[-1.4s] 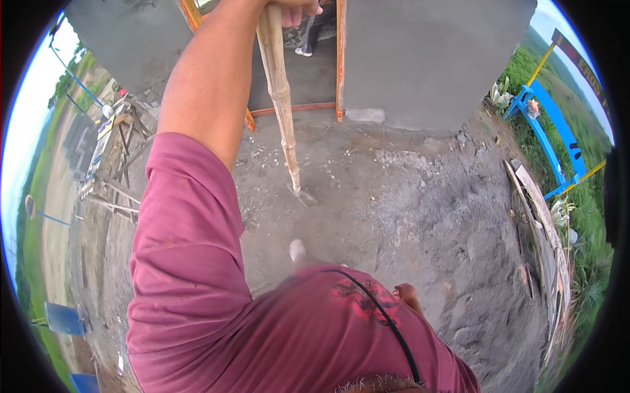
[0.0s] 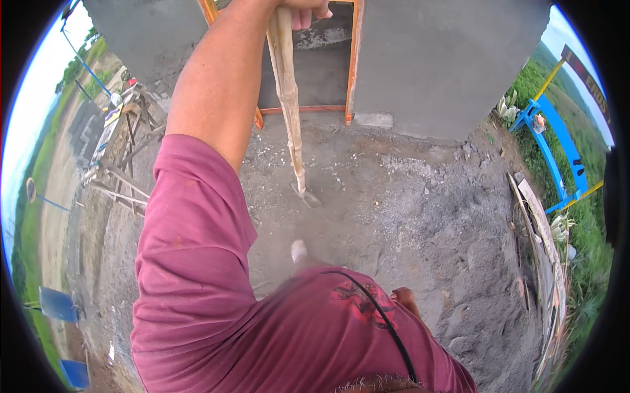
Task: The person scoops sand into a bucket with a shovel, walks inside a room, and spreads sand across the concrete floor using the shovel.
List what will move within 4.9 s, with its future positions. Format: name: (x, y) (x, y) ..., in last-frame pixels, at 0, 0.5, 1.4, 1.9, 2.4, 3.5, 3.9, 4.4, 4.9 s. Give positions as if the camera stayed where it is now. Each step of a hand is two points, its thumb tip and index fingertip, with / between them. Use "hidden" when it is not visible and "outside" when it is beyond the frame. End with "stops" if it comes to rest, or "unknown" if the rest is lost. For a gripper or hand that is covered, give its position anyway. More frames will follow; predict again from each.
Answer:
long bamboo-handled shovel: (292, 133) (284, 130) (247, 91) (254, 62) (282, 17) hidden (250, 60) (253, 67) (259, 74)
left hand: (324, 11)/(318, 19) (308, 10)/(300, 18) outside outside outside unknown
right hand: (392, 291)/(393, 295) (394, 288)/(394, 291) (378, 247)/(377, 248) (367, 190)/(366, 190) (292, 115)/(294, 107) unknown

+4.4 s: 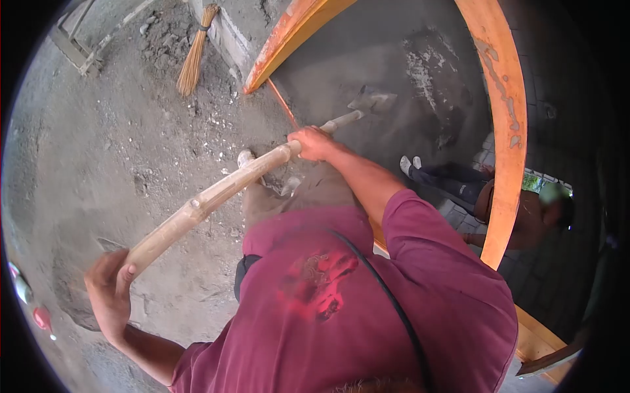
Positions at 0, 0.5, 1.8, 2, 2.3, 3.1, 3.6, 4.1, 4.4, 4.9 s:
long bamboo-handled shovel: (271, 160) (290, 117) (406, 89) (435, 80) (470, 52) (457, 7) outside (433, 15) (431, 18) (450, 15)
left hand: (134, 265)/(121, 256) (193, 205)/(189, 177) (375, 69)/(365, 60) (420, 45)/(411, 36) (469, 7)/(463, 2) outside outside outside outside outside
right hand: (302, 153)/(295, 146) (313, 116)/(309, 112) (416, 139)/(417, 138) (430, 126)/(431, 125) (446, 68)/(441, 70) (440, 25)/(440, 25) outside (426, 18)/(427, 19) (424, 22)/(424, 24) (443, 20)/(444, 25)

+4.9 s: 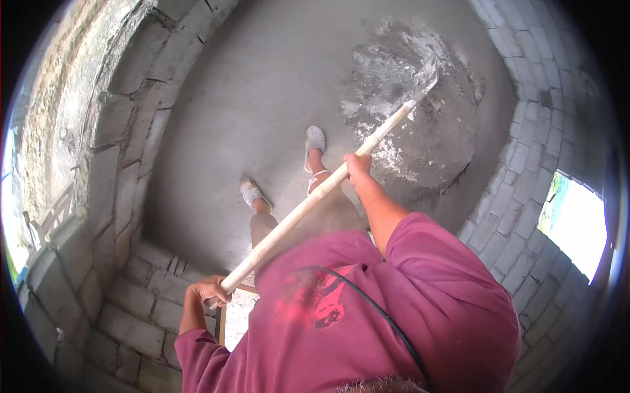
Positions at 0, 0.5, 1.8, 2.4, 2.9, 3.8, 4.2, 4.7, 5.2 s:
long bamboo-handled shovel: (335, 180) (282, 173) outside hidden outside outside outside outside outside
left hand: (228, 301)/(233, 292) (181, 336)/(178, 332) unknown
right hand: (344, 156)/(352, 157) (260, 185)/(263, 186) outside outside outside outside outside outside outside

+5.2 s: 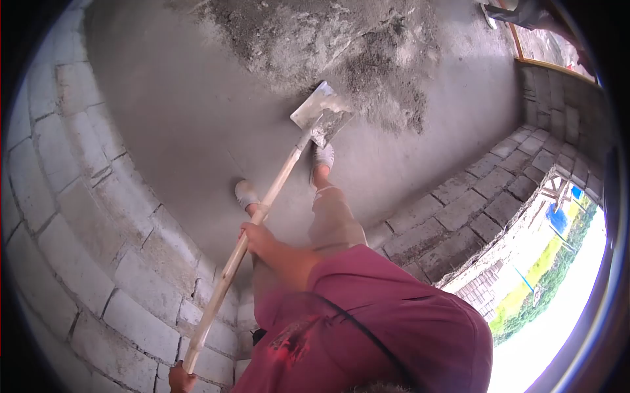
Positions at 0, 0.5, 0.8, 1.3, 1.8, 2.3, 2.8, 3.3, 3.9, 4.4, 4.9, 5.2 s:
long bamboo-handled shovel: (264, 208) (312, 175) (296, 195) (248, 234) (282, 173) (267, 207) (250, 229) (301, 143) (269, 206) (245, 226) (289, 155) (281, 178)
left hand: (192, 372)/(185, 366) (241, 299)/(236, 292) (201, 308)/(199, 305) (206, 364)/(198, 359) (235, 313)/(229, 306) (194, 317)/(192, 314) (201, 360)/(193, 355) (231, 279)/(224, 272) (184, 310)/(180, 307) (203, 367)/(196, 363) (246, 298)/(236, 291) (222, 320)/(217, 317)
right hand: (242, 220)/(245, 222) (321, 137)/(326, 141) (319, 157)/(320, 162) (245, 218)/(248, 221) (284, 143)/(288, 145) (284, 167)/(287, 173) (244, 213)/(247, 217) (305, 111)/(311, 113) (295, 160)/(297, 166) (236, 224)/(239, 227) (291, 123)/(295, 124) (281, 156)/(286, 158)

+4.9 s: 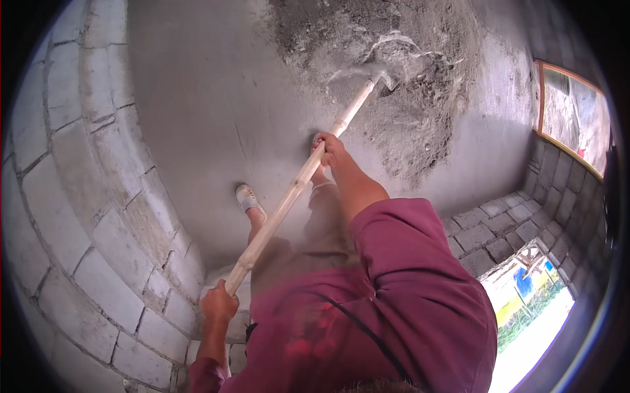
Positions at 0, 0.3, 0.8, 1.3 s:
long bamboo-handled shovel: (308, 170) (295, 190) (263, 239) (235, 218)
left hand: (231, 295)/(222, 287) (199, 309)/(196, 305) (177, 314)/(172, 307) (179, 364)/(172, 358)
right hand: (316, 135)/(320, 138) (299, 167)/(303, 170) (288, 198)/(289, 204) (219, 228)/(220, 230)

